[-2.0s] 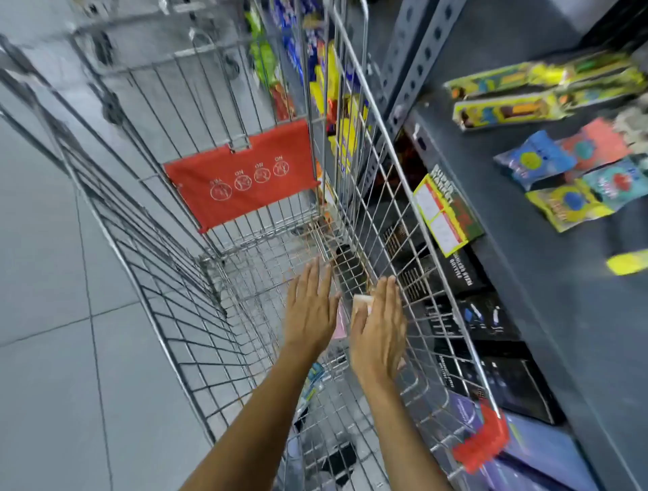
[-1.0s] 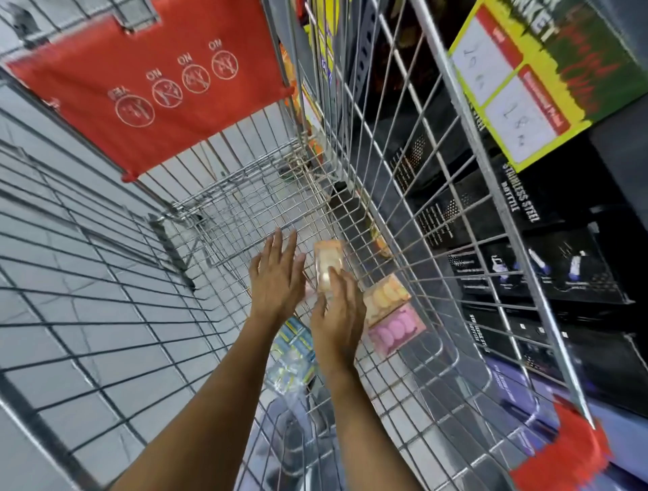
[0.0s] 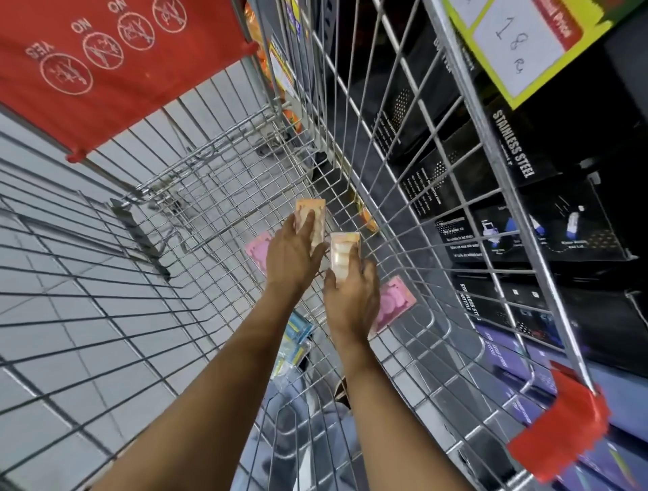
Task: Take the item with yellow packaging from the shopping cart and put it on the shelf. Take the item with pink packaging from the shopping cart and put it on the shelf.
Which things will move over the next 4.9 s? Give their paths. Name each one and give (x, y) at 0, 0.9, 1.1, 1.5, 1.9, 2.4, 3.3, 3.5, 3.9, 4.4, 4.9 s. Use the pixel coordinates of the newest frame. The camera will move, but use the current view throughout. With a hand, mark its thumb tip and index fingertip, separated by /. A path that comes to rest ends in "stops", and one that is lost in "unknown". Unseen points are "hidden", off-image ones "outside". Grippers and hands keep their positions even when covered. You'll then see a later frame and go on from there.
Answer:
yellow-orange packet: (310, 221) outside hidden hidden hidden outside stops
yellow-orange packet: (345, 255) (513, 209) hidden hidden hidden outside stops
pink packet: (260, 251) (260, 251) (260, 251) (260, 251) (260, 251) (260, 251) (260, 251) (260, 251) (260, 251) (272, 254) (281, 247)
pink packet: (392, 302) (392, 302) (392, 302) hidden hidden hidden hidden hidden hidden (401, 288) (338, 278)
left hand: (326, 240)/(308, 209) (333, 72)/outside unknown
right hand: (329, 268)/(358, 240) (416, 245)/(514, 147) unknown

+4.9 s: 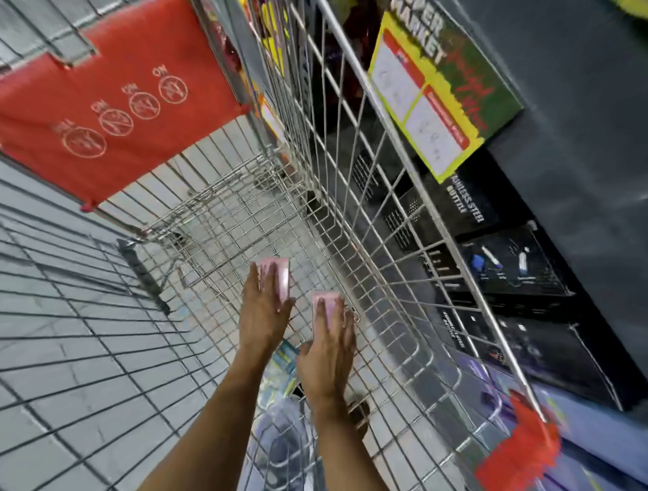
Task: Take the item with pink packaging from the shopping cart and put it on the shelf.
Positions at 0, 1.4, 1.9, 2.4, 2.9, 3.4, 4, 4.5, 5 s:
pink packet: (273, 279) hidden hidden hidden outside outside stops

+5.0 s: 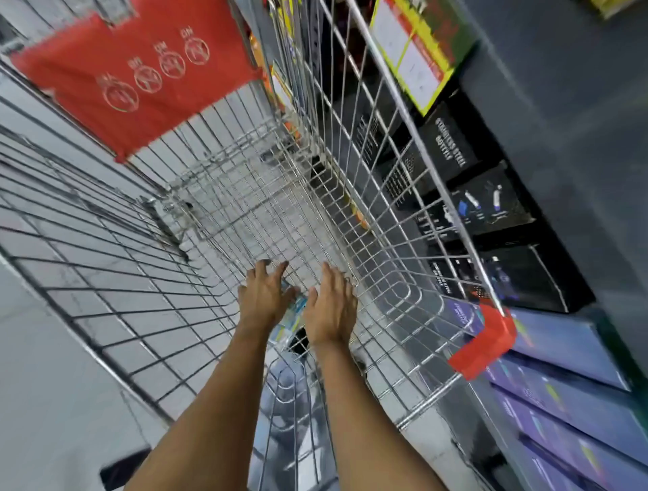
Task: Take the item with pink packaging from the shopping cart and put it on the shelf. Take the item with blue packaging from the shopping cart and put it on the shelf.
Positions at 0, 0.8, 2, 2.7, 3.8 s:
blue striped packet: (294, 302) (295, 289) (279, 260) (274, 146) outside
blue striped packet: (285, 330) (288, 324) (336, 268) (418, 158) hidden
left hand: (298, 288)/(282, 262) (311, 297)/(289, 252) (293, 275)/(261, 240) (323, 181)/(236, 112) outside
right hand: (315, 288)/(328, 260) (299, 326)/(309, 321) (320, 277)/(342, 250) (339, 195)/(396, 151) outside

